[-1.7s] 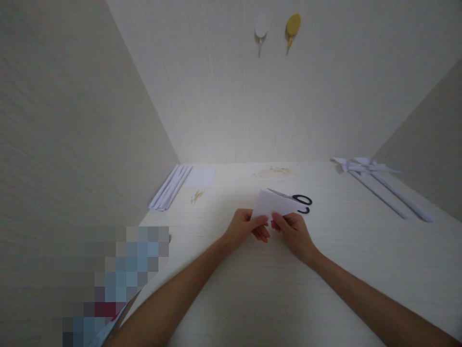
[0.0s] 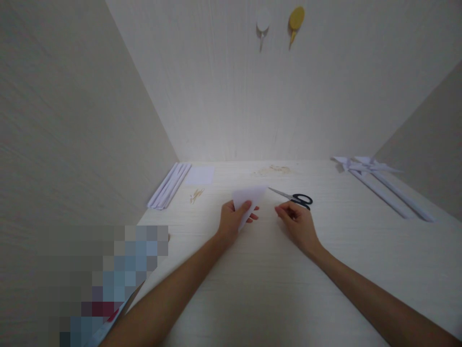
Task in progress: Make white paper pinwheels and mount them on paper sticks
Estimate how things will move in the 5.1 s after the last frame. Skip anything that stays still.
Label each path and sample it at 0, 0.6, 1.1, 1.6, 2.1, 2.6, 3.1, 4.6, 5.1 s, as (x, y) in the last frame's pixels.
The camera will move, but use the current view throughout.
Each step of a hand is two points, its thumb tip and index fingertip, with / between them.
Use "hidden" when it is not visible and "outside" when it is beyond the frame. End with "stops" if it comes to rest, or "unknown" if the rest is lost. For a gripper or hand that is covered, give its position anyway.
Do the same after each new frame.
white paper square: (248, 198) (240, 193) (243, 192) (246, 193) (239, 187) (239, 188) (240, 188) (238, 187) (242, 189)
black-handled scissors: (292, 199) (291, 199) (293, 198) (293, 199) (292, 196) (269, 226) (271, 228) (286, 208) (290, 204)
left hand: (252, 199)/(254, 204) (245, 198)/(248, 204) (249, 204)/(249, 205) (250, 204)/(249, 205) (245, 199)/(244, 200) (243, 198)/(243, 200) (243, 198)/(245, 199) (241, 197)/(241, 196) (245, 198)/(244, 199)
right hand: (276, 208)/(276, 214) (297, 203)/(295, 200) (299, 202)/(297, 199) (300, 204)/(301, 203) (287, 204)/(288, 210) (265, 236)/(284, 240) (266, 236)/(285, 239) (286, 217)/(296, 221) (300, 210)/(300, 205)

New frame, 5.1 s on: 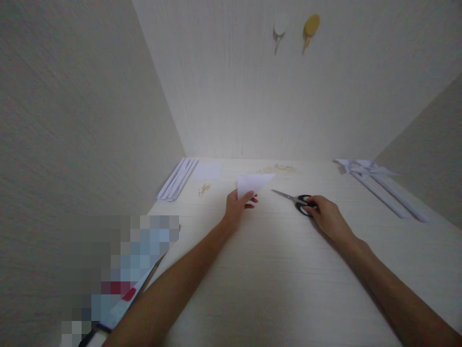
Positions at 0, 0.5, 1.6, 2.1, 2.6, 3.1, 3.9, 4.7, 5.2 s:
white paper square: (251, 183) (254, 185) (277, 212) (273, 210) (271, 204) (267, 203) (274, 192) (252, 189) (251, 186)
left hand: (254, 192)/(253, 193) (257, 194)/(256, 194) (279, 226)/(283, 210) (268, 201)/(264, 215) (264, 199)/(265, 201) (262, 195)/(263, 199) (265, 198)/(267, 195) (255, 194)/(251, 192) (256, 191)/(252, 195)
right hand: (304, 206)/(304, 202) (307, 204)/(303, 204) (287, 203)/(283, 206) (285, 206)/(282, 208) (284, 207)/(288, 210) (283, 207)/(291, 213) (289, 200)/(293, 207) (303, 203)/(304, 201) (306, 206)/(306, 205)

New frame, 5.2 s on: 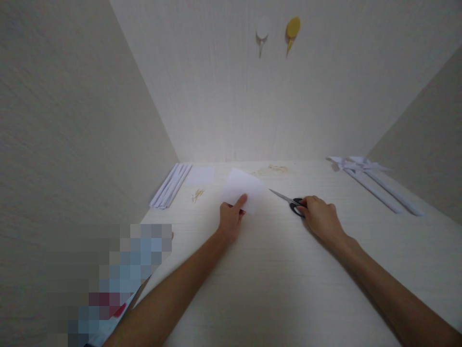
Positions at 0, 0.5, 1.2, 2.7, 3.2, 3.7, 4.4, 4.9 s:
white paper square: (243, 190) (245, 171) (255, 171) (254, 177) stops
black-handled scissors: (291, 201) (286, 201) (286, 221) (285, 225) stops
left hand: (247, 195)/(244, 199) (255, 179)/(253, 182) (265, 186)/(263, 184) (267, 189)/(265, 188) (267, 189)/(265, 187) (267, 189)/(264, 188) (267, 189)/(264, 188) (262, 186)/(259, 180)
right hand: (301, 206)/(301, 206) (285, 210)/(280, 221) (287, 243)/(286, 254) (281, 245)/(288, 258) (281, 244)/(291, 257) (281, 244)/(292, 257) (279, 244)/(293, 256) (277, 247)/(292, 258)

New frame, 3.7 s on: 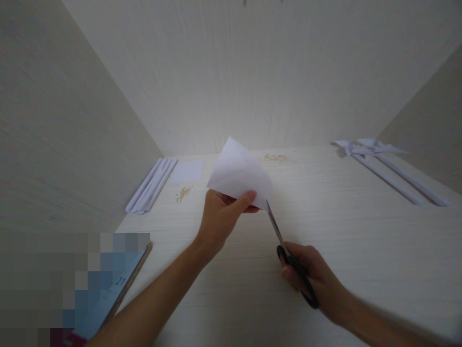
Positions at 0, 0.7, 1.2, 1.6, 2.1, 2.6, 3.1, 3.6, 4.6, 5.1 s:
white paper square: (240, 174) (241, 173) (240, 175) (240, 176) (240, 181) (243, 181) (246, 184) (252, 189) stops
left hand: (259, 192)/(256, 189) (259, 192)/(256, 189) (252, 188)/(249, 179) (220, 168)/(226, 169) (240, 182)/(236, 171) (242, 181)/(239, 171) (248, 185)/(243, 174) (254, 190)/(248, 178) stops
right hand: (279, 269)/(295, 279) (277, 267)/(296, 276) (274, 270)/(295, 278) (271, 274)/(295, 281) (273, 280)/(297, 285) (277, 276)/(297, 282) (275, 277)/(295, 280) (279, 276)/(285, 276) (281, 274)/(288, 277) (275, 272)/(288, 278)

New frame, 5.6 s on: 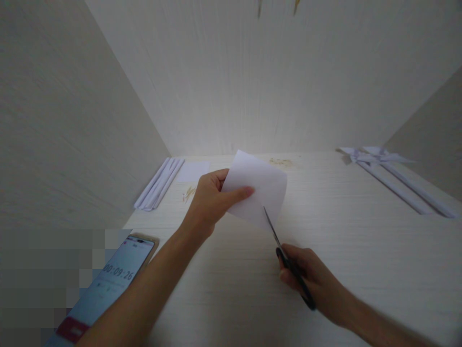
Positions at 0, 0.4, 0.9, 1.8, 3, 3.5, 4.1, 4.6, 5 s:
white paper square: (255, 190) (254, 190) (254, 189) (254, 190) (263, 198) stops
left hand: (256, 193)/(251, 181) (258, 191)/(251, 181) (256, 192)/(251, 182) (256, 192)/(252, 182) (265, 196)/(260, 190) stops
right hand: (273, 271)/(291, 279) (272, 270)/(291, 280) (272, 268)/(292, 280) (272, 271)/(293, 280) (281, 267)/(294, 280) (278, 265)/(293, 279) (281, 265)/(294, 280) (279, 267)/(293, 279) (276, 265)/(294, 279)

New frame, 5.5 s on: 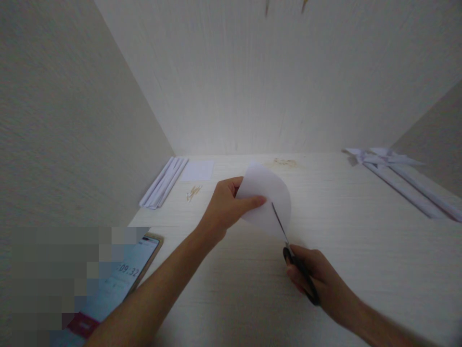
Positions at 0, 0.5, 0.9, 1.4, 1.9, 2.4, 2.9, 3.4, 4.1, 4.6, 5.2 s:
white paper square: (265, 199) (265, 200) (265, 200) (255, 209) (241, 175) (277, 210) (278, 217) (280, 215) (255, 178) (259, 180) (260, 182)
black-handled scissors: (289, 247) (289, 247) (289, 247) (280, 256) (309, 236) (340, 224) (337, 220) (337, 220) (293, 251) (291, 254) (290, 253)
left hand: (269, 198)/(264, 191) (269, 200)/(265, 191) (269, 201)/(265, 192) (255, 203)/(255, 197) (234, 172)/(230, 168) (273, 207)/(268, 213) (271, 214)/(271, 208) (275, 217)/(282, 209) (252, 188)/(252, 169) (256, 192)/(258, 172) (255, 192)/(257, 173)
right hand: (280, 267)/(294, 279) (279, 266)/(296, 279) (279, 267)/(294, 278) (273, 278)/(294, 285) (286, 256)/(299, 262) (295, 231)/(307, 236) (302, 227)/(312, 229) (301, 226)/(311, 228) (284, 266)/(300, 283) (280, 272)/(298, 284) (279, 273)/(297, 285)

